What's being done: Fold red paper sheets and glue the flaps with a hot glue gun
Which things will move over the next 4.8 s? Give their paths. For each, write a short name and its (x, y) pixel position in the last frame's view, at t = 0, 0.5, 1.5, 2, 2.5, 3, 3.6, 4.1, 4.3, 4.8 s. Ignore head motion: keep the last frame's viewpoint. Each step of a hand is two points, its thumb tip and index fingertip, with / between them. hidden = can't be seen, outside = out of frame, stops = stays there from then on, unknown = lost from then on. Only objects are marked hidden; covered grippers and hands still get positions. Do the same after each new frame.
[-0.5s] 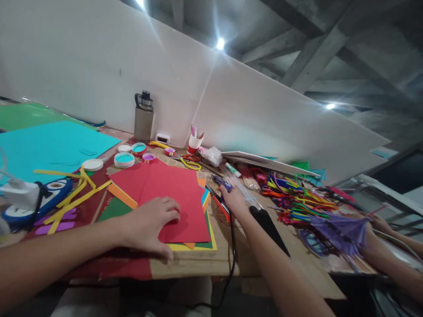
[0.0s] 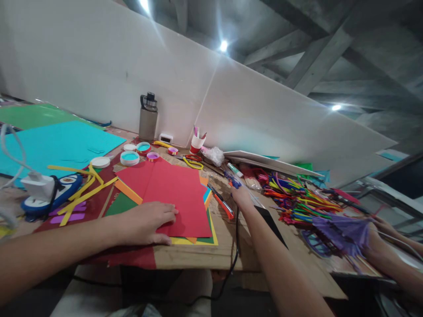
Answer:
blue hot glue gun: (234, 180) (237, 176) (237, 180) (236, 181) (238, 183) (238, 185) (241, 186) (212, 204) (206, 205) (209, 208)
left hand: (170, 245)/(176, 223) (176, 241)/(174, 233) (182, 232)/(180, 227) (177, 230)/(175, 233) (178, 234)/(176, 230) (180, 229)/(175, 231) (181, 204)/(178, 204) (181, 186)/(178, 187) (178, 191)/(178, 186) (166, 197)/(169, 193)
right hand: (232, 187)/(230, 190) (235, 185)/(233, 188) (235, 189)/(235, 191) (234, 190)/(234, 191) (234, 192)/(237, 189) (233, 193)/(237, 190) (238, 197)/(242, 191) (217, 217)/(215, 208) (210, 216)/(207, 203) (213, 221)/(212, 206)

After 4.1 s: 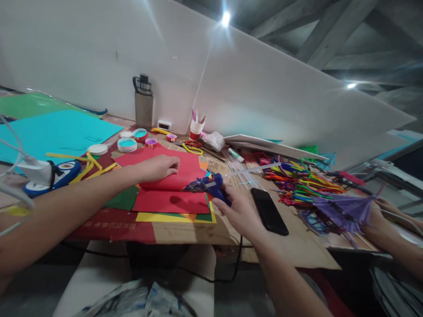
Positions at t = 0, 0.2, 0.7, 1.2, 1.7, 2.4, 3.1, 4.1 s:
blue hot glue gun: (209, 185) (203, 186) (206, 190) (196, 187) (201, 186) (201, 186) (198, 180) (180, 169)
left hand: (178, 170)/(176, 171) (174, 174)/(175, 170) (163, 180)/(167, 177) (167, 174)/(168, 175) (168, 194)/(169, 192) (173, 200)/(174, 200) (167, 175)/(169, 169) unknown
right hand: (214, 198)/(212, 190) (207, 197)/(205, 186) (210, 201)/(209, 188) (200, 198)/(198, 192) (206, 199)/(202, 190) (205, 199)/(203, 190) (202, 192)/(201, 186) (185, 178)/(184, 171)

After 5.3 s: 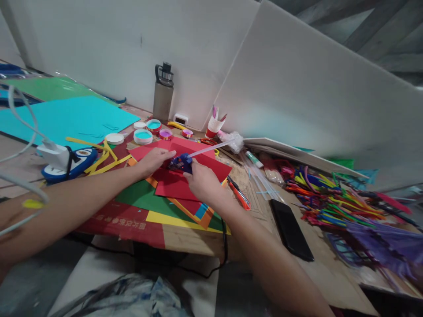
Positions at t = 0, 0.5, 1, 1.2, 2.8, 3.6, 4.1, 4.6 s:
blue hot glue gun: (183, 163) (180, 163) (214, 175) (216, 177) (212, 177) (190, 171) stops
right hand: (186, 173)/(187, 167) (183, 175)/(184, 167) (219, 184)/(218, 183) (222, 186)/(221, 185) (214, 187)/(215, 183) (194, 182)/(195, 177) (189, 181)/(189, 175) (190, 180)/(191, 174)

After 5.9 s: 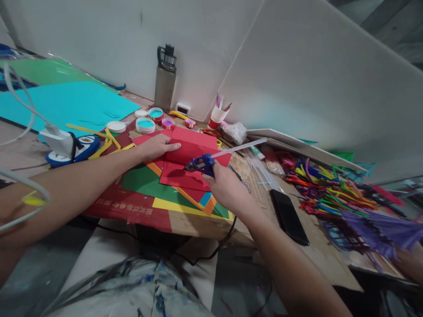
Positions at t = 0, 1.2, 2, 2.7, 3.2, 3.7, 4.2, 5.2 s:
blue hot glue gun: (202, 165) (236, 170) (242, 171) (236, 171) (224, 168) (246, 178) (243, 177) (255, 158)
left hand: (184, 147)/(175, 155) (182, 152)/(178, 153) (182, 152)/(181, 152) (181, 152)/(179, 152) (181, 153)/(179, 156) (180, 170)/(180, 173) (201, 192)/(205, 173) (206, 194)/(217, 178)
right hand: (204, 175)/(206, 171) (236, 179)/(238, 179) (242, 179)/(244, 176) (236, 179)/(237, 178) (224, 178)/(224, 174) (246, 187)/(245, 187) (242, 185)/(241, 182) (248, 158)/(250, 159)

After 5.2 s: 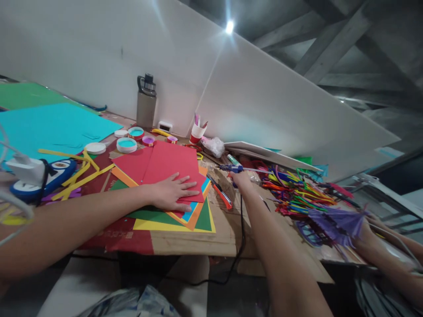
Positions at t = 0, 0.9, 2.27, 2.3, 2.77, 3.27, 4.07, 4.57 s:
red paper sheets: (173, 170) (171, 167) (171, 167) (171, 167) (169, 168) (172, 169) (183, 145) (184, 150)
left hand: (190, 210)/(200, 192) (172, 193)/(181, 177) (166, 180)/(162, 163) (166, 180)/(162, 163) (161, 160)/(154, 157) (162, 154)/(154, 153) (166, 144)/(166, 140) (169, 150)/(171, 150)
right hand: (228, 171)/(230, 171) (162, 188)/(167, 168) (163, 175)/(170, 163) (163, 175)/(170, 163) (160, 174)/(168, 162) (167, 170)/(170, 161) (201, 151)/(200, 148) (201, 155)/(199, 151)

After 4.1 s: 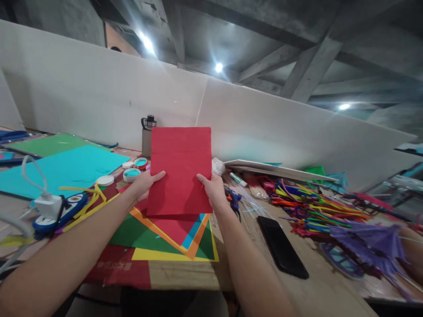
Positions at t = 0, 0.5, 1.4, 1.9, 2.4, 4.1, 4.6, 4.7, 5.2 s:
red paper sheets: (180, 171) (182, 175) (175, 190) (164, 202) (175, 204) (180, 199) stops
blue hot glue gun: (233, 197) (233, 197) (233, 197) (233, 197) hidden (231, 193) (239, 192) (240, 192) (206, 210)
left hand: (165, 171)/(166, 167) (168, 176)/(171, 176) (164, 175)/(166, 179) (163, 184)/(162, 184) (170, 189)/(168, 191) (165, 220)/(167, 219) (171, 217)/(167, 219) (171, 216)/(167, 218) (173, 213)/(165, 214)
right hand: (197, 174)/(197, 171) (199, 178)/(197, 174) (196, 179)/(194, 181) (201, 182)/(202, 188) unknown

